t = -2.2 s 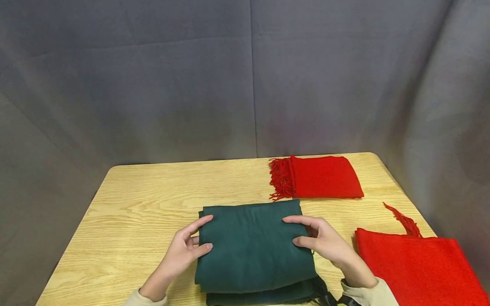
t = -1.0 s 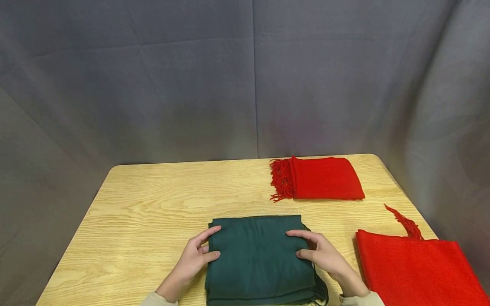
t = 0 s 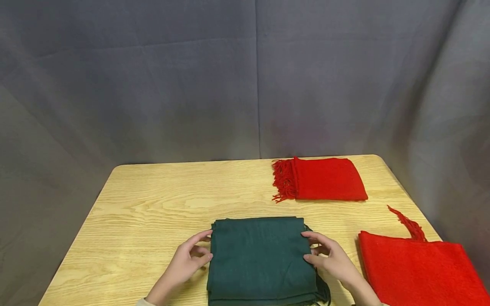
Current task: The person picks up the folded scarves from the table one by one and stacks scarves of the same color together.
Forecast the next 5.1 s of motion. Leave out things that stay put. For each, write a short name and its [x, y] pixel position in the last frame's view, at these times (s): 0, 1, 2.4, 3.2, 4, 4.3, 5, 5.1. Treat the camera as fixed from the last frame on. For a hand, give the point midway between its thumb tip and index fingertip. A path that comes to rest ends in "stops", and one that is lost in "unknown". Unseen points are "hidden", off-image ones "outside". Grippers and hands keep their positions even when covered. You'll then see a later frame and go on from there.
folded dark green scarf: [261, 258] [261, 258] [261, 257] [262, 256] [260, 247] [259, 242] [251, 232] [250, 230]
folded dark green scarf: [263, 303] [263, 303] [262, 299] [263, 299] [260, 291] [260, 287] [252, 273] [251, 271]
left hand: [216, 237] [218, 235] [229, 241] [230, 238] [227, 230] [226, 226] [219, 216] [218, 215]
right hand: [300, 238] [302, 238] [292, 245] [292, 241] [290, 233] [289, 228] [282, 217] [281, 216]

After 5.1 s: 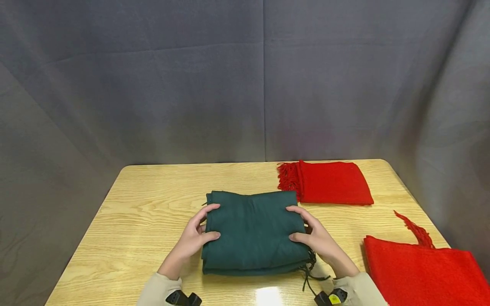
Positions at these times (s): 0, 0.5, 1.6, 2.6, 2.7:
folded dark green scarf: [254, 231] [250, 222] [244, 203] [239, 191] hidden
folded dark green scarf: [255, 272] [250, 262] [244, 240] [239, 224] hidden
left hand: [223, 216] [219, 207] [215, 190] [211, 180] unknown
right hand: [286, 218] [281, 210] [274, 192] [269, 180] unknown

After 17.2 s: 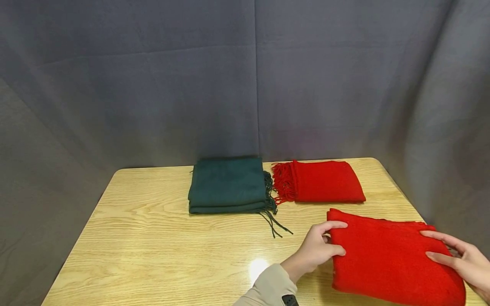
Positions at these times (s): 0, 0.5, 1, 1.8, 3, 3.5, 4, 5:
folded red scarf: [393, 259] [389, 257] [383, 255] [366, 252] [334, 248] [317, 248] [303, 249] [280, 257]
left hand: [342, 234] [337, 232] [332, 230] [319, 227] [289, 223] [275, 226] [261, 228] [241, 238]
right hand: [409, 234] [407, 234] [404, 233] [389, 230] [358, 222] [343, 222] [332, 223] [312, 232]

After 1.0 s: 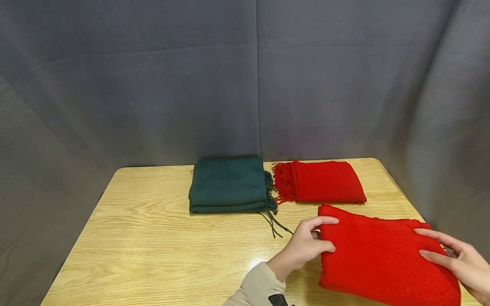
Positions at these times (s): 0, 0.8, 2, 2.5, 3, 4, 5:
folded red scarf: [384, 256] [366, 253] [335, 249] [318, 248] [304, 249] [280, 257] [270, 270]
left hand: [333, 230] [319, 227] [290, 224] [275, 226] [261, 228] [241, 237] [237, 250]
right hand: [405, 234] [389, 230] [358, 223] [344, 223] [332, 223] [312, 232] [300, 244]

